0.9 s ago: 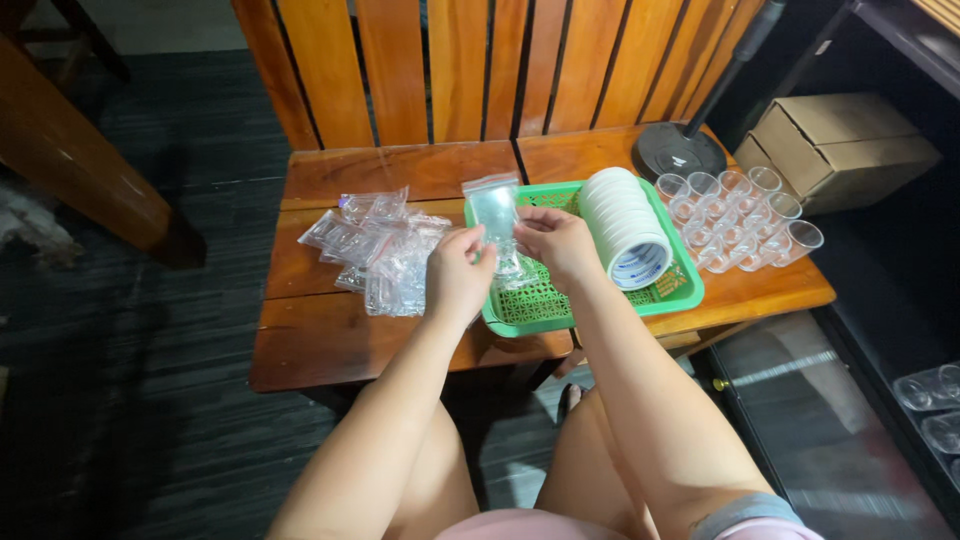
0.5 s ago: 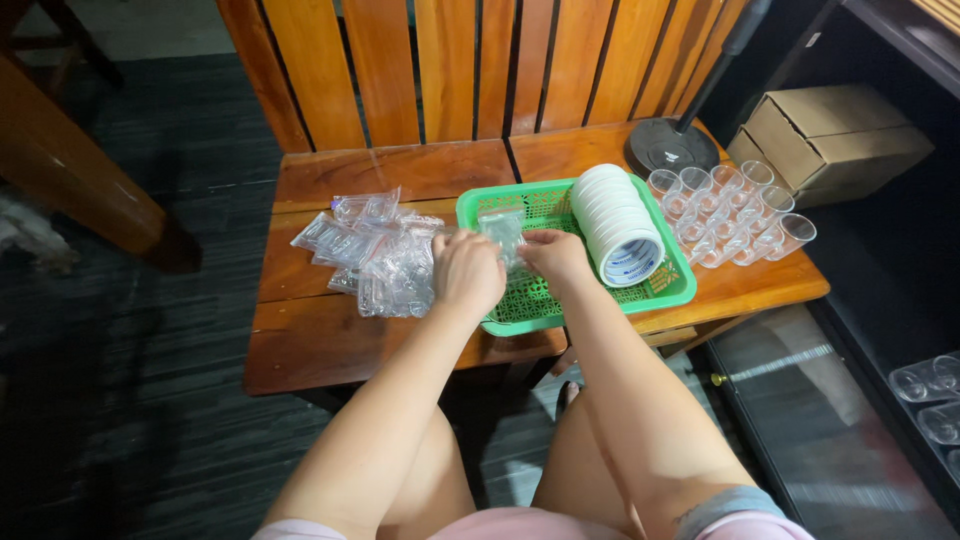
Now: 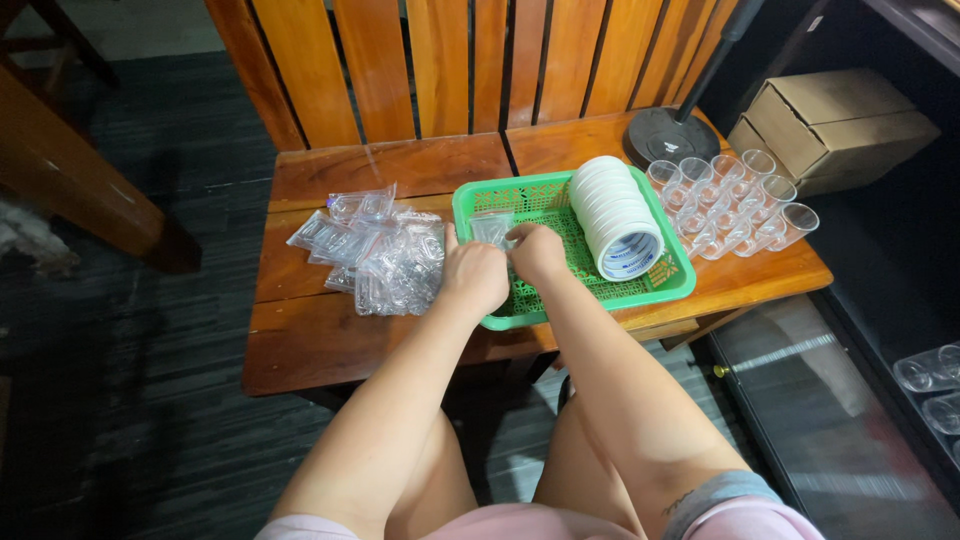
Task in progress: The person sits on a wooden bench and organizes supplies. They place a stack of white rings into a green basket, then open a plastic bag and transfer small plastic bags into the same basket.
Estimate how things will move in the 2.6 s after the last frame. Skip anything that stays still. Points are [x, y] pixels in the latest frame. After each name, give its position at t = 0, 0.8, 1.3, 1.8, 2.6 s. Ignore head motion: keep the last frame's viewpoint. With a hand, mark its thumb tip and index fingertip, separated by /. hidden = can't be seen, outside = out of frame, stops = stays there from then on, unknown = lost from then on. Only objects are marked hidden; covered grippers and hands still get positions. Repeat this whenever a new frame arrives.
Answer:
small clear plastic bag: hidden [448, 293] [448, 293] [448, 293] [468, 307]
left hand: [496, 281]/[496, 281] [362, 255]/[365, 248] [365, 264]/[366, 255] [421, 279]/[422, 269] [456, 302]/[440, 270]
right hand: [503, 259]/[502, 242] [429, 368]/[435, 411] [429, 392]/[438, 434] [436, 406]/[447, 421] [461, 319]/[463, 310]

